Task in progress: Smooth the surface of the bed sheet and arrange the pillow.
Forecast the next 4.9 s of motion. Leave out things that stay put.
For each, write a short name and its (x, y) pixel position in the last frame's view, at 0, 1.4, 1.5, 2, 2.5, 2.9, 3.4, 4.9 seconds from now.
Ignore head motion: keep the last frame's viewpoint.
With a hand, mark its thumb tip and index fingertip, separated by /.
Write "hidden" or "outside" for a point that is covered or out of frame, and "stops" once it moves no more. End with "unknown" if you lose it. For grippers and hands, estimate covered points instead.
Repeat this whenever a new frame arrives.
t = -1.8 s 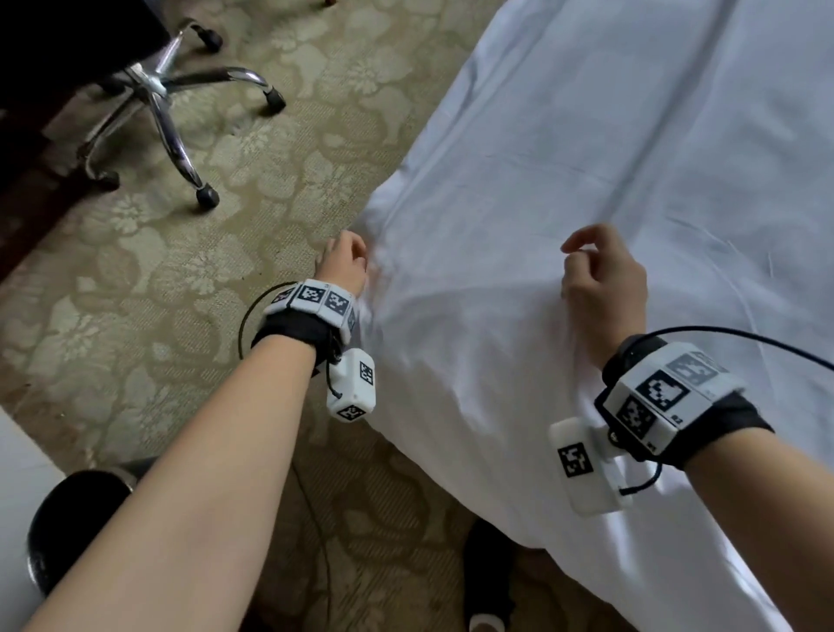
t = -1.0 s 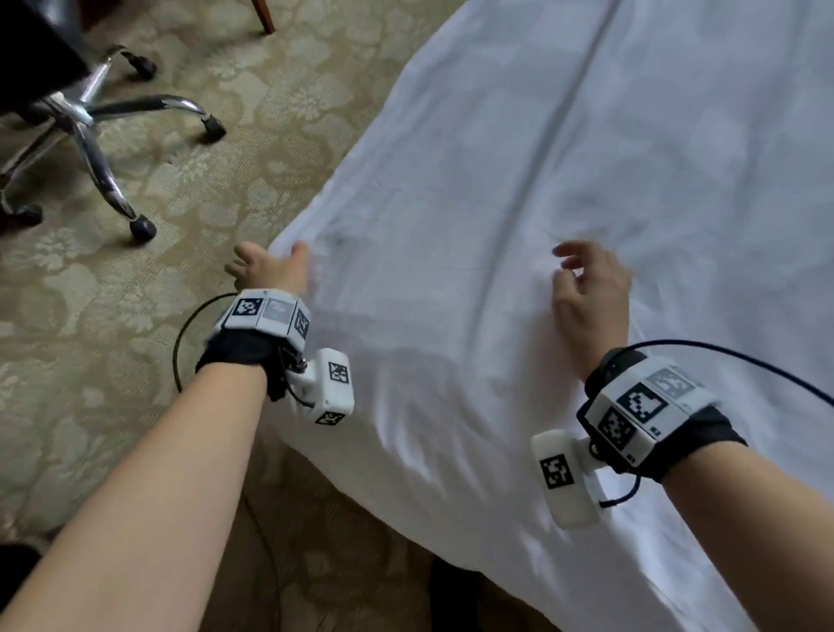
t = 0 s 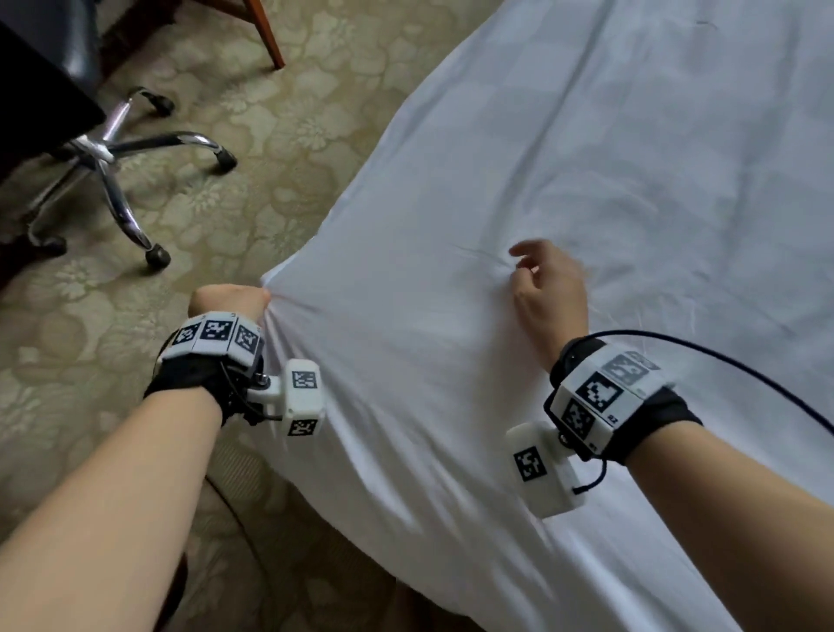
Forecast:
white checkered duvet: (625, 195) outside outside outside outside (737, 11) (727, 15) outside
left hand: (264, 296)/(265, 301) outside outside outside (681, 25)/outside (539, 41)/(520, 20) (444, 81)/(421, 79) outside
right hand: (522, 266)/(509, 247) outside outside outside outside (652, 39)/(671, 17) (527, 68)/(526, 44) outside

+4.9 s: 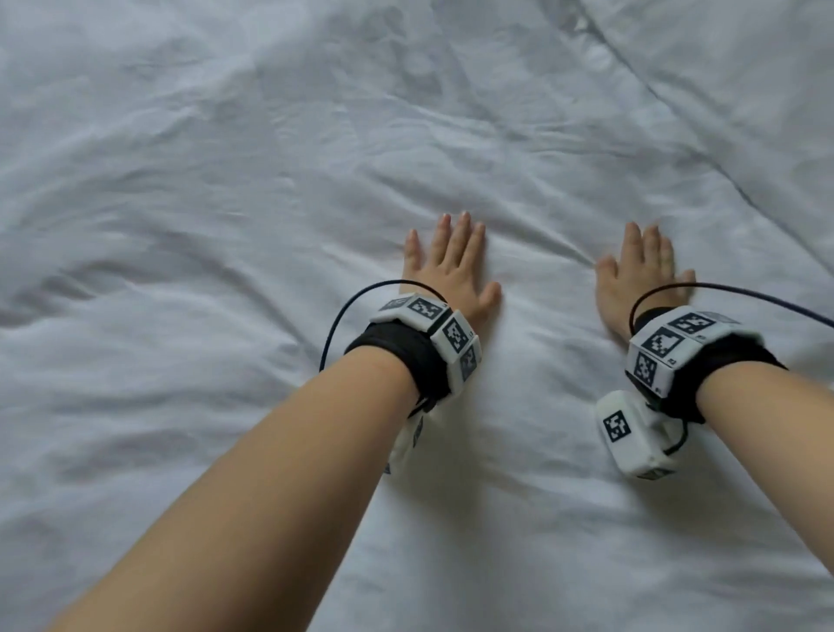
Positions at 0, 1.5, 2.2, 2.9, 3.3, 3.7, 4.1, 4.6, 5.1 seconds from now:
white checkered duvet: (391, 208) (35, 287) outside (406, 153) stops
left hand: (496, 279)/(479, 218) outside outside outside outside (302, 225)/(271, 180) (435, 208)/(411, 159) (463, 140)/(423, 97) (473, 20)/outside
right hand: (610, 256)/(633, 223) (55, 370)/(75, 307) outside outside (197, 190)/(220, 161) (534, 227)/(544, 206) (651, 220)/(650, 210) (699, 142)/(703, 119) (604, 11)/outside

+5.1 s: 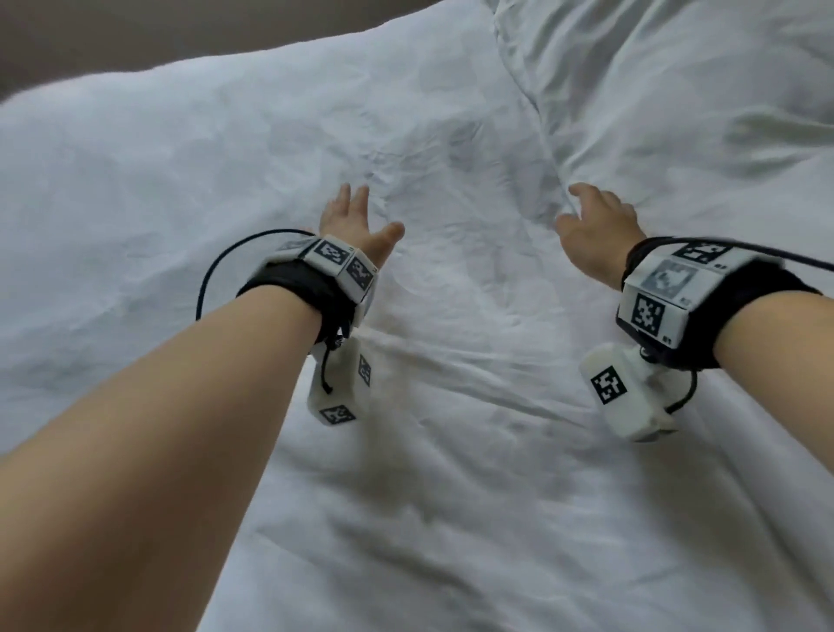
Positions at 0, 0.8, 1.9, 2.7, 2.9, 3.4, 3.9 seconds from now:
white checkered duvet: (404, 287) (460, 258) (414, 272) (454, 390) (467, 430) (492, 536) outside
left hand: (395, 223)/(361, 181) (459, 158)/(439, 130) (573, 441)/(586, 356) outside outside unknown
right hand: (562, 212)/(573, 185) (573, 252)/(602, 217) (605, 323)/(611, 276) outside outside outside unknown

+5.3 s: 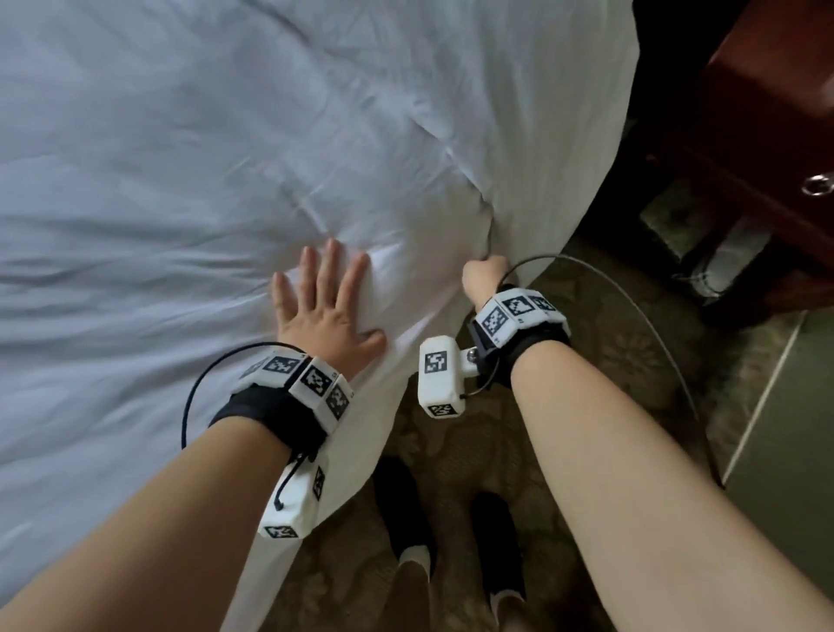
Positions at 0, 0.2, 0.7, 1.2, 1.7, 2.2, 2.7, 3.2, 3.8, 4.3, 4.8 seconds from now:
white checkered duvet: (261, 169) (277, 139) (251, 165) (214, 267) (226, 241) (257, 259) (204, 419) (205, 456) (241, 434) (252, 357) (241, 329)
left hand: (385, 328)/(360, 242) (389, 325)/(361, 241) (385, 329)/(360, 242) (380, 351)/(392, 299) (362, 316)/(333, 304) (349, 316)/(329, 301) (339, 462)/(354, 461) (294, 516)/(307, 525) (338, 506)/(357, 527) (358, 453)/(355, 395) (339, 413)/(370, 409)
right hand: (469, 266)/(468, 269) (473, 267)/(466, 274) (489, 301)/(483, 319) (454, 296)/(453, 291) (463, 313)/(459, 311) (443, 329)/(435, 326) (411, 388)/(403, 393) (414, 396)/(406, 385) (429, 378)/(435, 393) (375, 306)/(372, 341) (401, 348)/(402, 364)

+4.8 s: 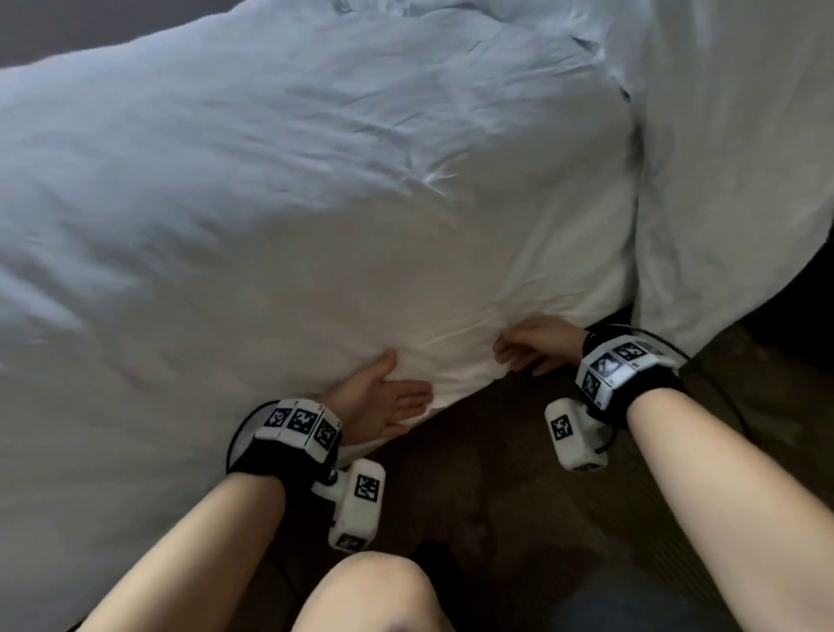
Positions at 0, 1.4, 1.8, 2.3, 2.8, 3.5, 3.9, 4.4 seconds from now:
white checkered duvet: (352, 195) (403, 166) (340, 163) (109, 190) (41, 263) (123, 303) (66, 376) (68, 362)
left hand: (398, 351)/(435, 391) (519, 335)/(529, 343) (443, 314)/(469, 319) outside/(34, 373) (28, 376)/(143, 349) (188, 479)/(243, 482) (60, 606)/(70, 604) outside
right hand: (497, 328)/(491, 351) (570, 342)/(559, 360) (564, 335)/(560, 347) (255, 306)/(233, 341) (198, 290)/(175, 329) (300, 439)/(299, 479) (313, 460)/(305, 466) (313, 481)/(304, 505)

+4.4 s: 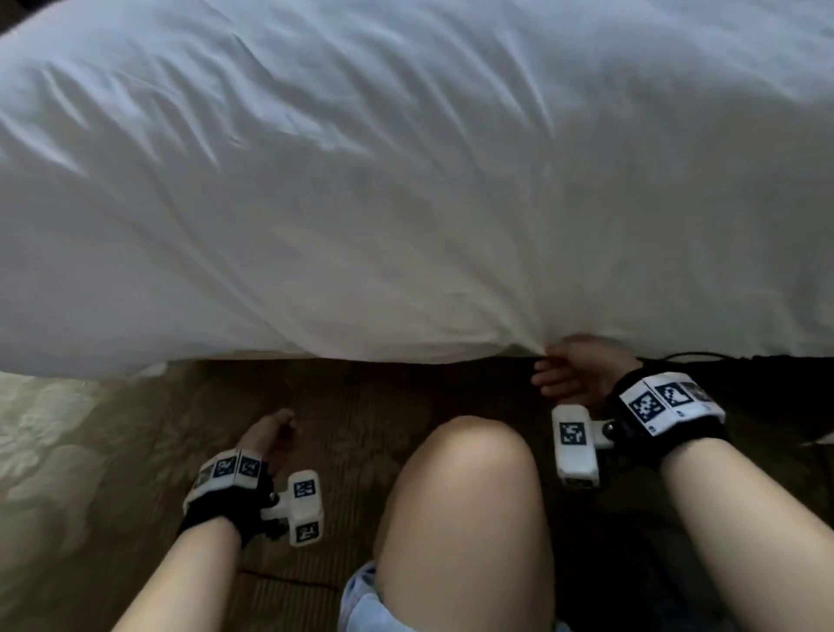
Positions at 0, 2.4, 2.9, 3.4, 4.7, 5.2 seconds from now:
white checkered duvet: (430, 156) (242, 134) (162, 160) (166, 159) outside (5, 148)
left hand: (293, 412)/(298, 421) (68, 342)/(96, 340) unknown
right hand: (545, 349)/(538, 362) (81, 196)/(25, 144) (116, 280)/(88, 251) (176, 374)/(162, 356) outside outside

